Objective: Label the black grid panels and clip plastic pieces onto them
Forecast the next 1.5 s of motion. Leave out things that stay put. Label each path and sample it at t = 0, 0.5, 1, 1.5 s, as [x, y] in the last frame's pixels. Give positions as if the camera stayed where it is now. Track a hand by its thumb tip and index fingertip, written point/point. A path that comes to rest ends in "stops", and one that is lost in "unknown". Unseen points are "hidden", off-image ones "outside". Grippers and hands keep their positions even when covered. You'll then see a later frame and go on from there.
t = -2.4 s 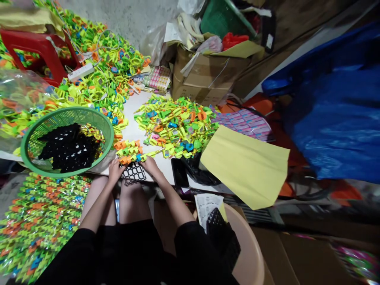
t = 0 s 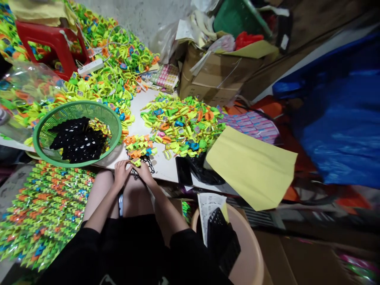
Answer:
yellow plastic toy watch: hidden [169, 151] [164, 159] [148, 164]
right hand: [131, 164]/[131, 164] [175, 151]/[169, 143] [160, 158]/[158, 153] [141, 164]/[139, 162]

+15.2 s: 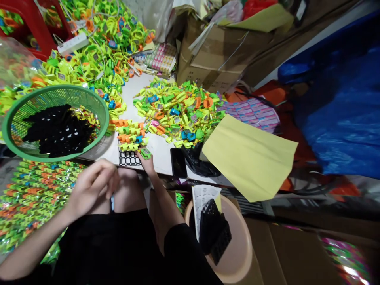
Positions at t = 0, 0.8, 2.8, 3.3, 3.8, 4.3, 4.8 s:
green plastic toy watch: [145, 154] [137, 148] hidden hidden hidden hidden hidden
left hand: [106, 171]/[110, 185] [123, 168]/[123, 163] [122, 174]/[124, 162] stops
right hand: [136, 151]/[136, 149] [133, 150]/[132, 148] [141, 149]/[140, 150] [140, 152]/[138, 148] [141, 151]/[137, 150] [145, 141]/[143, 141] [194, 87]/[201, 87]

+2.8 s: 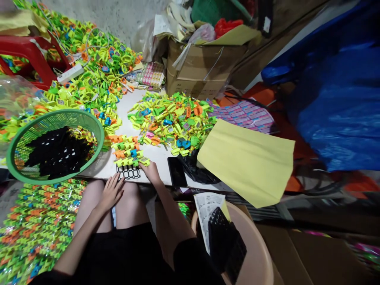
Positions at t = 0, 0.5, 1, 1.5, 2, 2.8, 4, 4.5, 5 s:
green plastic toy watch: hidden hidden hidden hidden hidden hidden [121, 180] [111, 169] [114, 171]
lime plastic toy watch: hidden hidden hidden hidden hidden hidden hidden [159, 176] [141, 174]
left hand: [122, 190]/[124, 178] [121, 189]/[123, 177] [121, 190]/[123, 177] [120, 189]/[123, 177] [121, 187]/[124, 176] [121, 186]/[124, 175] [122, 186]/[121, 185] [117, 172]/[116, 170] [116, 175]/[116, 177]
right hand: [139, 163]/[138, 164] [139, 166]/[136, 162] [139, 165]/[135, 164] [142, 156]/[140, 156] [183, 100]/[190, 100] [164, 126]/[164, 125] [145, 176]/[147, 183] [153, 178]/[154, 182] [132, 175]/[132, 174]

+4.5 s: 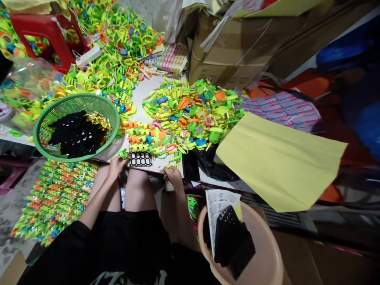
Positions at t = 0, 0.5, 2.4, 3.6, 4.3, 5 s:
green plastic toy watch: [123, 154] [126, 157] [132, 157] stops
lime plastic toy watch: [170, 165] [152, 162] [140, 158] [138, 157] hidden hidden
green plastic toy watch: hidden hidden hidden hidden [174, 146] [169, 154]
right hand: [164, 167]/[165, 171] [144, 162]/[143, 161] [136, 160]/[136, 158] [135, 160]/[133, 159] [171, 156]/[169, 150] [168, 156]/[166, 149]

